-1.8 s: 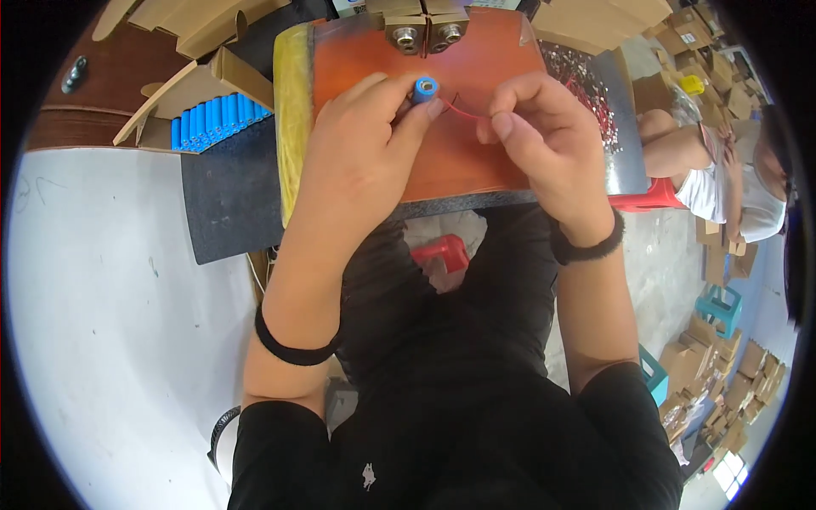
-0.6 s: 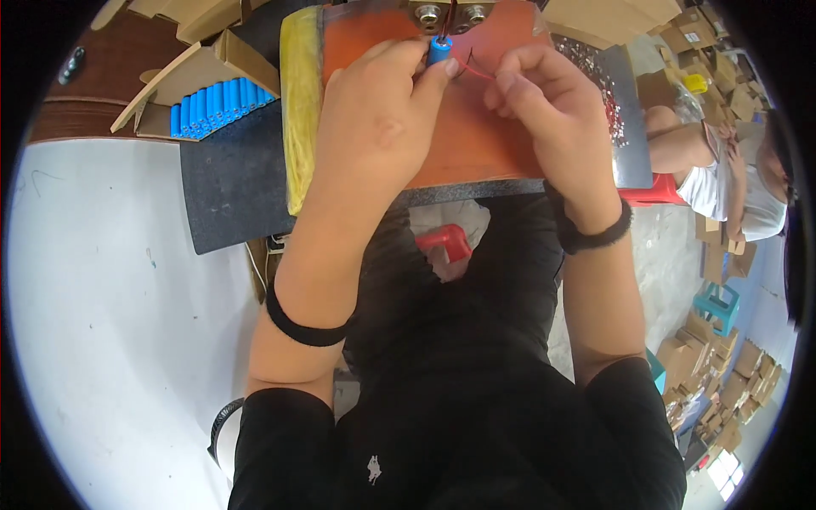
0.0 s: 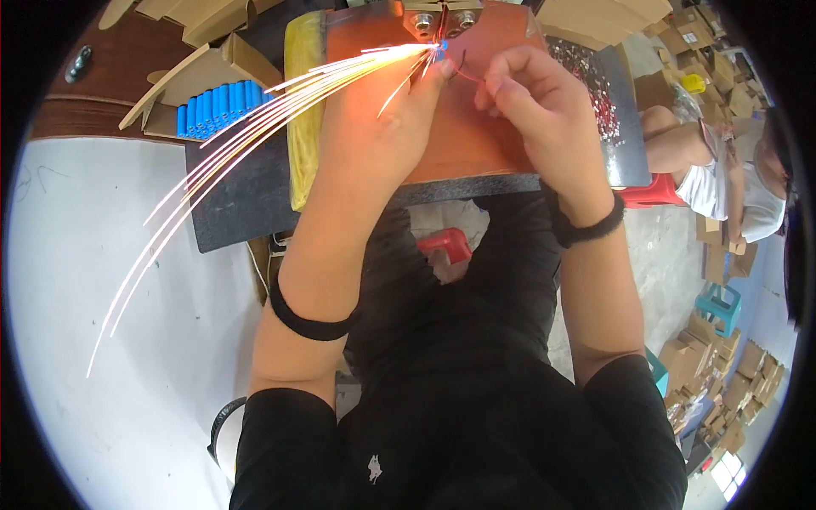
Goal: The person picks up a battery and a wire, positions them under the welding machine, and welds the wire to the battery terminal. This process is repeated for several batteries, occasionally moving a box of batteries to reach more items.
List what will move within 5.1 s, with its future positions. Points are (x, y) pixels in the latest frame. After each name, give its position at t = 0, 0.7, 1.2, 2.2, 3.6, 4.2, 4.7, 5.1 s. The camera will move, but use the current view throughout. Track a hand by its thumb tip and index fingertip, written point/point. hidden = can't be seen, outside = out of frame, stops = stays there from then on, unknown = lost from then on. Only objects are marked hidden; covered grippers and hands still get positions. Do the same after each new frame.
blue cylindrical battery: (440, 51) (616, 229) hidden hidden hidden hidden hidden hidden
blue cylindrical battery: hidden hidden (240, 105) (429, 67) (426, 60) (436, 90) (427, 61) (431, 57)
red and black wire lead: hidden hidden hidden (548, 91) (537, 73) (533, 72) (491, 63) (494, 53)
left hand: (446, 69)/(427, 66) (253, 106)/(241, 91) (235, 119)/(233, 103) (436, 85)/(420, 67) (433, 75)/(411, 63) (448, 113)/(432, 93) (443, 71)/(417, 68) (449, 72)/(426, 69)
right hand: (490, 79)/(484, 81) (647, 235)/(647, 240) (602, 179)/(607, 167) (594, 121)/(603, 115) (581, 97)/(586, 95) (564, 98)/(563, 69) (517, 72)/(512, 33) (506, 49)/(516, 14)

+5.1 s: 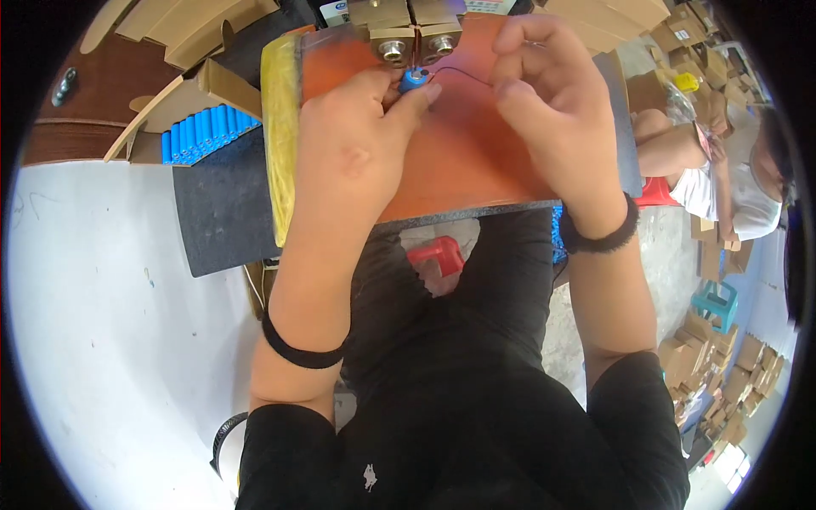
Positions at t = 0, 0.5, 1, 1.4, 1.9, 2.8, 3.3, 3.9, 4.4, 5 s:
blue cylindrical battery: (413, 80) (413, 80) (549, 184) hidden hidden hidden hidden hidden hidden hidden
red and black wire lead: (477, 79) (467, 79) (585, 186) hidden hidden hidden hidden hidden hidden hidden
blue cylindrical battery: hidden hidden hidden hidden (318, 150) (408, 100) (407, 105) (400, 103) (422, 85) (418, 88)
red and black wire lead: hidden hidden hidden hidden hidden (537, 125) (547, 120) (548, 125) (528, 110) (523, 105)
left hand: (431, 97)/(408, 92) (429, 97)/(404, 101) (339, 157)/(328, 141) (206, 144)/(205, 118) (312, 157)/(308, 131) (411, 120)/(400, 85) (408, 123)/(395, 96) (423, 111)/(415, 88) (430, 105)/(401, 93) (426, 107)/(396, 95)
right hand: (491, 74)/(502, 34) (476, 87)/(484, 49) (610, 201)/(615, 150) (624, 247)/(641, 217) (584, 159)/(590, 156) (590, 159)/(605, 153) (598, 160)/(613, 151) (602, 161)/(617, 154) (583, 144)/(595, 137) (578, 138)/(588, 131)

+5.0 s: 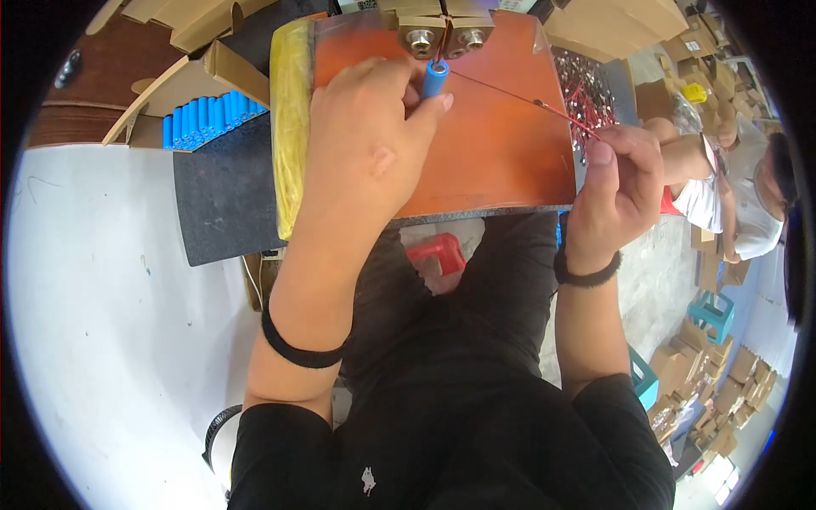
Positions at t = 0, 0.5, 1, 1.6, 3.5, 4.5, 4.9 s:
blue cylindrical battery: (433, 80) (434, 78) (413, 116) (428, 82) hidden hidden hidden
red and black wire lead: (542, 106) (533, 108) (523, 108) (506, 97) hidden hidden hidden
blue cylindrical battery: hidden hidden hidden hidden (311, 145) (430, 91) (432, 82)
red and black wire lead: hidden hidden hidden hidden hidden (563, 128) (552, 109)
left hand: (441, 101)/(410, 86) (443, 99)/(409, 89) (427, 139)/(409, 117) (445, 104)/(425, 85) (283, 169)/(284, 136) (434, 112)/(415, 84) (435, 106)/(416, 77)
right hand: (596, 143)/(607, 137) (583, 142)/(596, 136) (561, 113)/(575, 106) (524, 78)/(524, 83) (599, 186)/(607, 175) (620, 154)/(629, 159) (615, 136)/(623, 135)

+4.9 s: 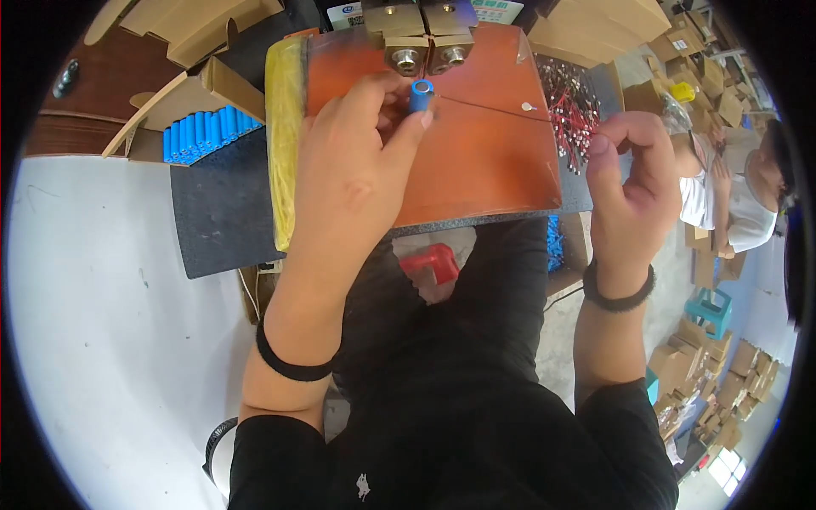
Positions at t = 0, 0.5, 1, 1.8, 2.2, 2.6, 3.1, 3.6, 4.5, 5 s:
blue cylindrical battery: (421, 97) (418, 96) (423, 110) (418, 90) (419, 89) (506, 161) (586, 250) hidden hidden hidden
red and black wire lead: (535, 119) (522, 112) (519, 102) (475, 79) (474, 80) (556, 152) (610, 251) hidden hidden hidden
blue cylindrical battery: hidden hidden hidden hidden hidden hidden hidden (183, 153) (410, 122) (426, 108)
left hand: (424, 120)/(405, 93) (420, 118)/(401, 93) (435, 139)/(426, 112) (423, 111)/(407, 98) (426, 109)/(405, 97) (442, 187)/(434, 140) (207, 158)/(205, 121) (189, 158)/(187, 146) (407, 143)/(393, 111) (426, 130)/(413, 98)
right hand: (597, 141)/(604, 139) (580, 131)/(586, 126) (557, 114)/(563, 108) (503, 86)/(507, 83) (498, 95)/(509, 89) (593, 168)/(590, 157) (626, 261)/(625, 262) (609, 250)/(613, 237) (698, 183)/(699, 179) (652, 137)/(656, 130)

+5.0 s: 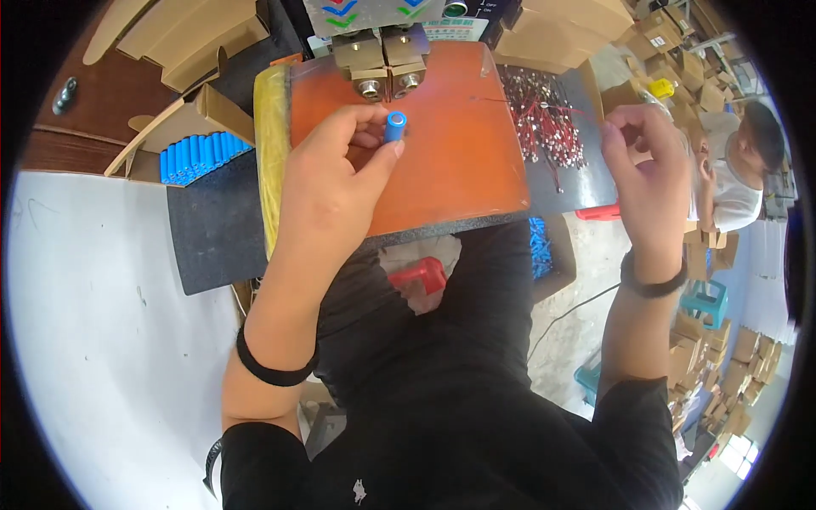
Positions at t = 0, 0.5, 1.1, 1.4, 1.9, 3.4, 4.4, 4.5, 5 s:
blue cylindrical battery: (395, 126) (390, 117) (390, 112) (399, 131) (392, 118) (580, 207) hidden hidden hidden
red and black wire lead: (561, 111) (500, 103) (492, 101) (504, 112) (463, 115) (616, 198) hidden hidden hidden
blue cylindrical battery: hidden hidden hidden hidden hidden hidden (214, 156) (223, 152) (386, 138)
red and black wire lead: hidden hidden hidden hidden hidden hidden (580, 164) (581, 164) (581, 143)
left hand: (396, 146)/(383, 118) (392, 136)/(376, 111) (391, 133)/(374, 112) (393, 149)/(376, 129) (399, 143)/(389, 120) (203, 156)/(197, 145) (212, 168)/(200, 136) (219, 168)/(208, 135) (383, 161)/(371, 132)
right hand: (610, 131)/(614, 124) (562, 120)/(567, 117) (549, 112)/(553, 111) (545, 129)/(551, 123) (505, 117)/(504, 109) (628, 209)/(633, 210) (592, 182)/(596, 179) (591, 180)/(595, 178) (605, 151)/(614, 149)

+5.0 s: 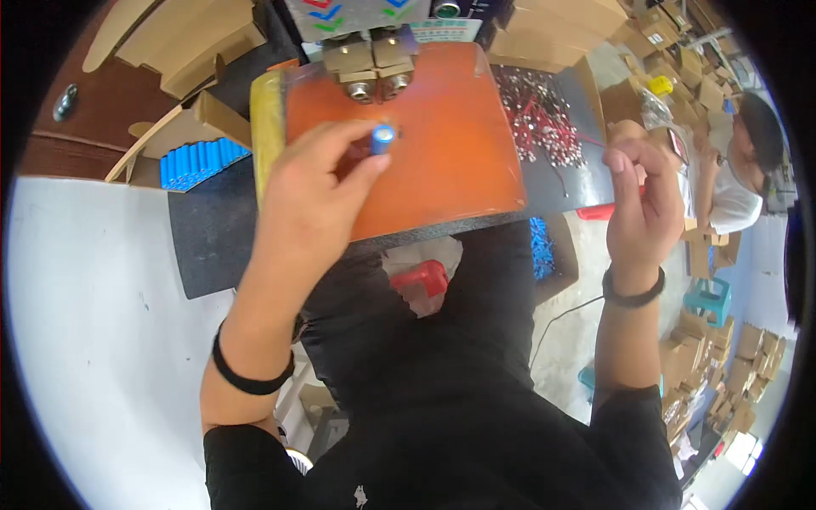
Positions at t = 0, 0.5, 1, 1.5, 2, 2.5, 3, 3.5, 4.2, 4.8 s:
blue cylindrical battery: (381, 139) (382, 123) (387, 111) (385, 111) (379, 130) (388, 114) (385, 113) (498, 168) hidden hidden
red and black wire lead: (580, 139) (512, 107) (485, 100) (485, 102) (459, 115) (442, 100) (438, 102) (544, 170) hidden hidden
blue cylindrical battery: hidden hidden hidden hidden hidden hidden hidden hidden (207, 169) (368, 127)
red and black wire lead: hidden hidden hidden hidden hidden hidden hidden hidden (556, 175) (558, 155)
left hand: (379, 162)/(367, 133) (388, 141)/(371, 118) (386, 135)/(369, 111) (387, 134)/(369, 114) (386, 152)/(380, 120) (395, 132)/(378, 122) (393, 132)/(375, 122) (310, 173)/(299, 159) (196, 186)/(196, 166) (370, 150)/(360, 123)
right hand: (605, 147)/(614, 144) (581, 113)/(579, 102) (549, 108)/(540, 100) (539, 106)/(534, 98) (481, 98)/(484, 88) (457, 78)/(460, 75) (450, 80)/(451, 76) (568, 148)/(564, 146) (574, 215)/(583, 203) (595, 186)/(605, 182)

